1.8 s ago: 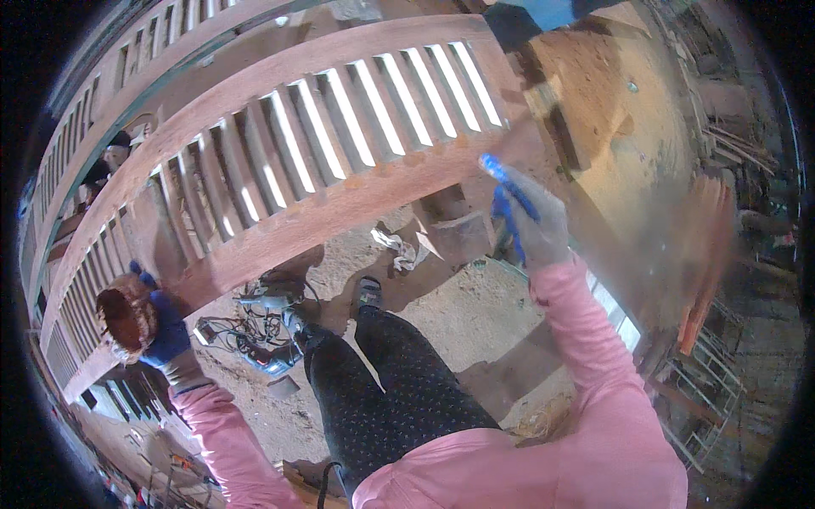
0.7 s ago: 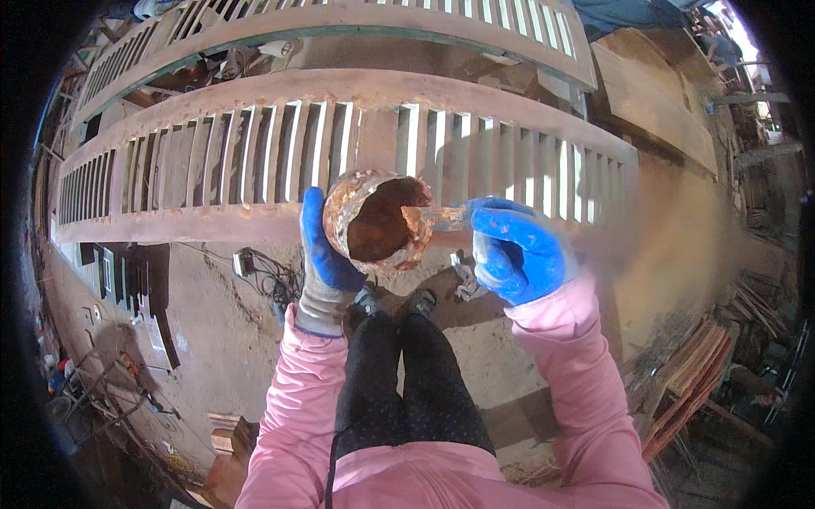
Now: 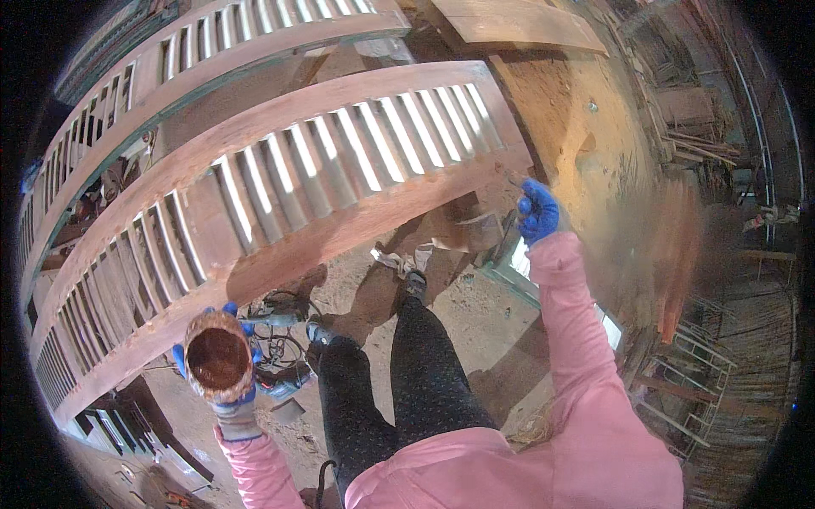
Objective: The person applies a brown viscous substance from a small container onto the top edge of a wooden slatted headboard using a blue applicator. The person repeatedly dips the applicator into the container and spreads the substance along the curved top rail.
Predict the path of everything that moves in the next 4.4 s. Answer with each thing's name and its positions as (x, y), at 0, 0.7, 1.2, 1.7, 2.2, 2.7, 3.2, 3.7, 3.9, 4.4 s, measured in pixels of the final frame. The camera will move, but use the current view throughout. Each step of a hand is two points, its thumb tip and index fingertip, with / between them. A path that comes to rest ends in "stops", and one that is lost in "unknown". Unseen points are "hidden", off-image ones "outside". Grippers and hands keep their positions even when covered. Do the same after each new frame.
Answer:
small crusted container of brown filler: (218, 358) (382, 338) (380, 346) (391, 334) (182, 283) (135, 268) (127, 278) (135, 280) stops
small putty knife applicator: (513, 181) (493, 160) (495, 166) (494, 159) (509, 150) (505, 155) (506, 157) (516, 149) stops
left hand: (177, 347)/(204, 310) (342, 329)/(369, 295) (343, 339)/(368, 300) (355, 328)/(376, 291) (187, 288)/(182, 237) (134, 246)/(116, 236) (134, 255)/(115, 252) (146, 245)/(124, 246) (156, 242)/(128, 243) (137, 262)/(123, 250)
right hand: (526, 183)/(516, 181) (509, 179)/(501, 161) (515, 187)/(507, 162) (515, 180)/(505, 160) (524, 172)/(517, 149) (521, 184)/(513, 157) (524, 180)/(515, 157) (530, 178)/(521, 153) (531, 177)/(524, 150) (533, 175)/(527, 156)

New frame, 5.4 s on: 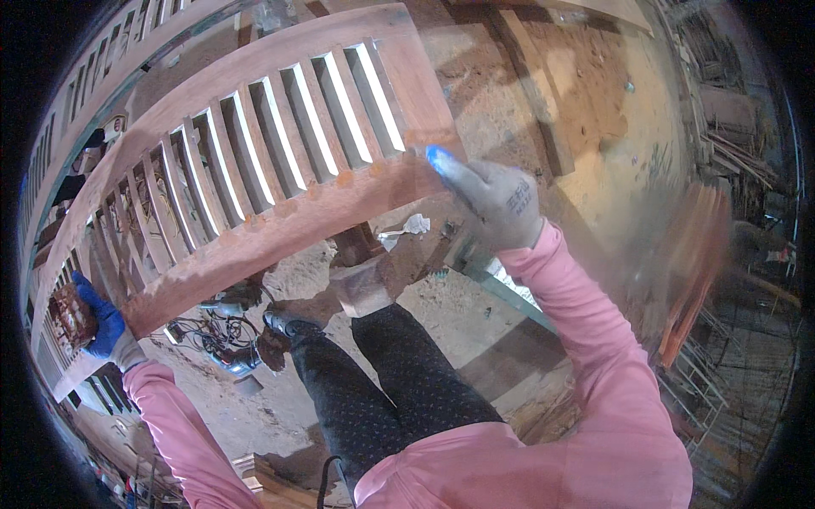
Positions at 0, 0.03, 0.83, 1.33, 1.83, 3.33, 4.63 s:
small putty knife applicator: (422, 150) (425, 142) (411, 113) (416, 132) (432, 141) (415, 143) (401, 79)
left hand: (80, 294)/(66, 286) (79, 296)/(66, 285) (73, 313)/(67, 286) (73, 319)/(67, 291) (73, 322)/(70, 286) (72, 323)/(65, 293) (76, 300)/(66, 285)
right hand: (453, 192)/(431, 154) (453, 188)/(432, 150) (446, 158)/(423, 121) (450, 160)/(426, 135) (459, 171)/(439, 135) (456, 175)/(427, 147) (430, 113)/(412, 85)

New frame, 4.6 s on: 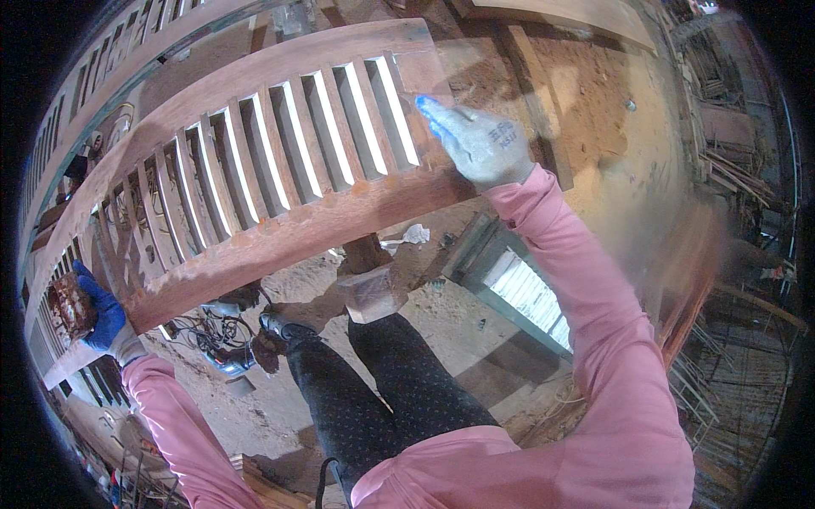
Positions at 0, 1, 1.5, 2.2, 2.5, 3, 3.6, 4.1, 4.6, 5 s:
small crusted container of brown filler: (73, 305) (91, 242) (87, 242) (75, 233) (64, 256) (71, 259) (63, 264) (61, 266) stops
small putty knife applicator: (415, 99) (58, 256) (69, 230) (95, 177) (255, 68) (440, 58) (412, 55) (400, 61) (401, 64) (421, 59)
left hand: (73, 293)/(63, 276) (68, 286)/(81, 226) (64, 285)/(74, 234) (53, 273)/(66, 231) (51, 283)/(60, 240) (58, 264)/(70, 239) (49, 270)/(59, 245) stops
right hand: (440, 134)/(425, 106) (62, 246)/(63, 224) (65, 195)/(75, 205) (97, 136)/(104, 146) (278, 54)/(278, 59) (455, 61)/(455, 59) (428, 81)/(418, 64) (419, 89)/(407, 65) (432, 89)/(420, 67) (441, 86)/(428, 65)

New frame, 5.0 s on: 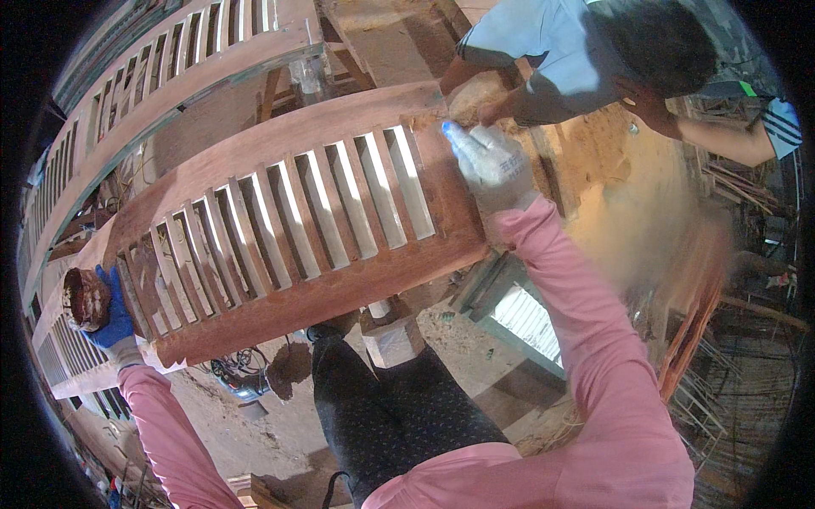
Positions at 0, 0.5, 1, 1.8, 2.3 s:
small putty knife applicator: (441, 123) (445, 127) (442, 124) (424, 131) (428, 163)
right hand: (459, 151)/(447, 130) (465, 151)/(456, 130) (462, 143)/(455, 124) (454, 157)/(433, 133) (460, 197)/(440, 172)

